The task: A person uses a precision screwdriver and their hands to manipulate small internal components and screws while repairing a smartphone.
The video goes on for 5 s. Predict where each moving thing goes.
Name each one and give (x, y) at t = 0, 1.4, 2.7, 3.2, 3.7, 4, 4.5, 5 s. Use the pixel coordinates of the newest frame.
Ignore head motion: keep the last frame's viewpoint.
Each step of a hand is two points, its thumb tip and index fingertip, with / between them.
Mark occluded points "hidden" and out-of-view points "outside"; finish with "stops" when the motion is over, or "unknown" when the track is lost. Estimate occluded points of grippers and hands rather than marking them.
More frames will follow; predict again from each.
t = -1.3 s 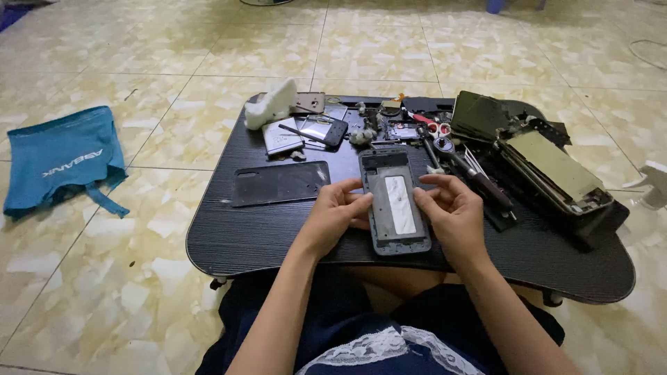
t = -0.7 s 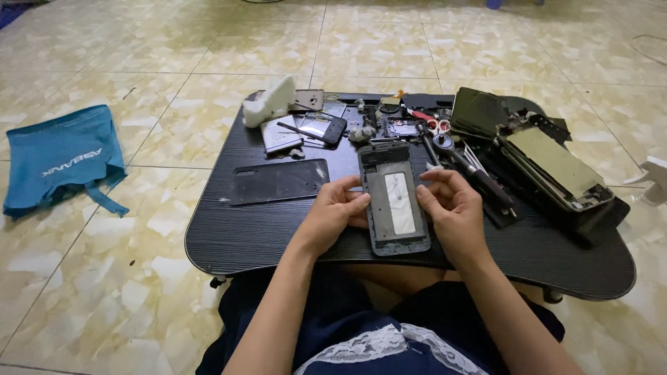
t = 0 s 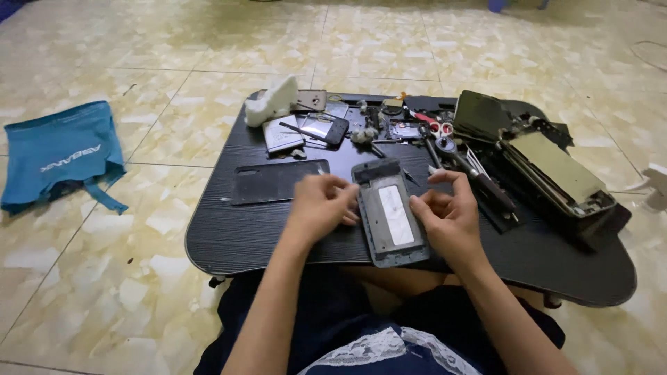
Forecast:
silver precision screwdriver: (431, 155) (400, 154) (441, 171) (443, 170) (439, 172) (439, 174) (421, 149) (421, 140)
left hand: (364, 190)/(360, 192) (317, 164)/(314, 166) (379, 182)/(374, 185) (380, 182)/(373, 184) (380, 187)/(372, 188) (376, 176)/(375, 185) (363, 194)/(355, 172) (376, 202)/(364, 173)
right hand: (413, 200)/(427, 180) (405, 160)/(412, 160) (421, 169)/(415, 173) (422, 171)/(416, 173) (414, 175)/(410, 176) (419, 173)/(414, 177) (401, 152)/(401, 152) (409, 135)/(402, 146)

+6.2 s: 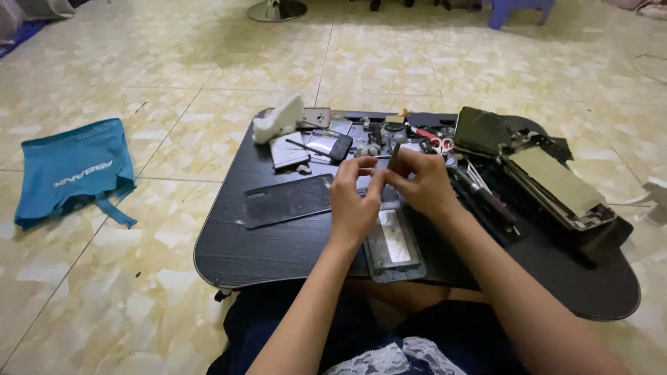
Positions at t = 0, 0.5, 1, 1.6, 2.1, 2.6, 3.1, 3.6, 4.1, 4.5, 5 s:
opened gray smartphone body: (391, 235) (391, 235) (391, 235) (391, 235) (391, 235) (377, 231) (386, 233) stops
left hand: (383, 170)/(377, 162) (393, 154)/(390, 149) (397, 154)/(392, 141) (403, 160)/(397, 141) (400, 156)/(397, 145) (401, 162)/(398, 148) (370, 209)/(383, 166) (370, 203)/(368, 164) (369, 204)/(369, 167) (372, 211)/(374, 169) (372, 210)/(374, 170)
right hand: (380, 172)/(393, 175) (379, 169)/(380, 171) (378, 173)/(380, 172) (386, 173)/(387, 173) (381, 175)/(383, 173) (385, 177)/(383, 178) (387, 171)/(389, 169) (382, 166)/(390, 163) (384, 175)/(379, 171) stops

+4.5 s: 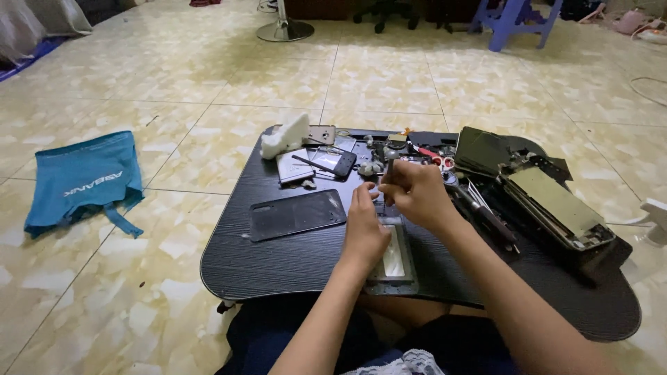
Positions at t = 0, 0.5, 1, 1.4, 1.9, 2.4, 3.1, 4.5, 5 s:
silver precision screwdriver: (388, 182) (386, 181) (389, 181) (396, 178) (392, 179) (392, 179) (390, 182) (458, 199) (455, 202)
left hand: (373, 226)/(376, 185) (374, 225)/(376, 186) (373, 223)/(375, 186) (371, 223)/(375, 187) (372, 223)/(374, 187) (373, 224)/(375, 187) (373, 225)/(375, 188) (328, 210)/(323, 206) (336, 208)/(325, 210)
right hand: (380, 187)/(383, 186) (376, 186)/(385, 185) (383, 186)/(379, 177) (389, 187)/(386, 181) (384, 186)/(385, 182) (381, 182)/(392, 182) (385, 193)/(382, 186) (445, 190)/(438, 201) (442, 192)/(435, 204)

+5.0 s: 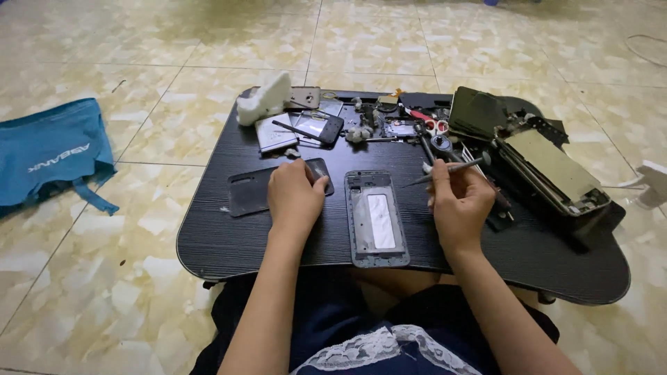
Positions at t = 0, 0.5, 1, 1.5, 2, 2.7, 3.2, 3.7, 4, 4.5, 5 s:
silver precision screwdriver: (450, 170) (450, 172) (453, 170) (453, 163) (447, 167) (432, 171) (432, 171) (460, 157) (436, 146) (420, 154) (416, 157)
left hand: (322, 179)/(310, 181) (320, 181)/(308, 182) (321, 180)/(313, 179) (371, 182)/(360, 178) (375, 180)/(372, 183) (371, 184)/(371, 187) (375, 187)/(374, 191) (356, 164)/(367, 180) (360, 174)/(359, 176) (351, 180)/(353, 178) (350, 179)/(352, 177)
right hand: (437, 159)/(428, 172) (439, 162)/(431, 176) (439, 161)/(431, 172) (439, 151)/(428, 160) (437, 154)/(422, 170) (426, 158)/(411, 174) (422, 159)/(408, 174) (449, 149)/(435, 162) (429, 137)/(418, 151) (411, 143)/(405, 157) (408, 145)/(401, 159)

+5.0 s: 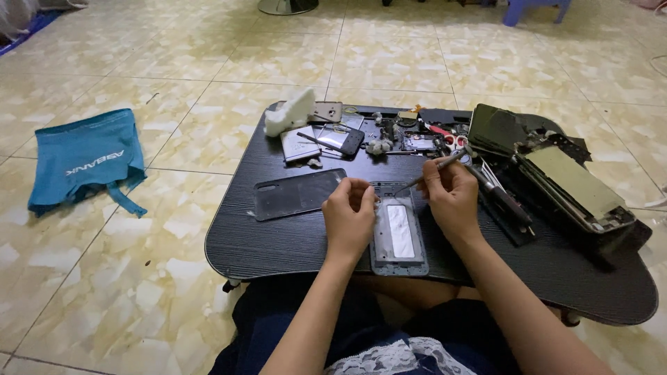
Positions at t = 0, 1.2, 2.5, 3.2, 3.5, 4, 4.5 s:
silver precision screwdriver: (436, 169) (432, 169) (475, 179) (484, 184) (464, 188) (458, 195) (457, 197)
left hand: (370, 188)/(372, 187) (370, 189)/(373, 187) (397, 190)/(394, 188) (403, 177)/(400, 176) (390, 179)/(379, 185) (392, 184)/(382, 189) (393, 184)/(382, 191)
right hand: (428, 157)/(420, 171) (421, 160)/(418, 172) (472, 168)/(456, 184) (483, 169)/(463, 186) (451, 176)/(445, 182) (425, 185)/(434, 185) (423, 187)/(432, 187)

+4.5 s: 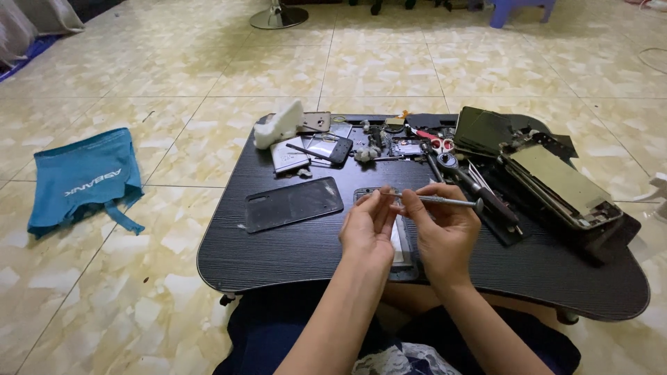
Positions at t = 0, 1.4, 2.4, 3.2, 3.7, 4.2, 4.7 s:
silver precision screwdriver: (438, 200) (440, 202) (442, 176) (417, 174) stops
left hand: (379, 190)/(369, 196) (380, 188)/(373, 193) (349, 188)/(347, 176) (343, 193)/(343, 185) stops
right hand: (404, 191)/(413, 191) (406, 192)/(416, 192) (412, 169)/(418, 172) (400, 169)/(402, 179) (396, 168)/(399, 179) stops

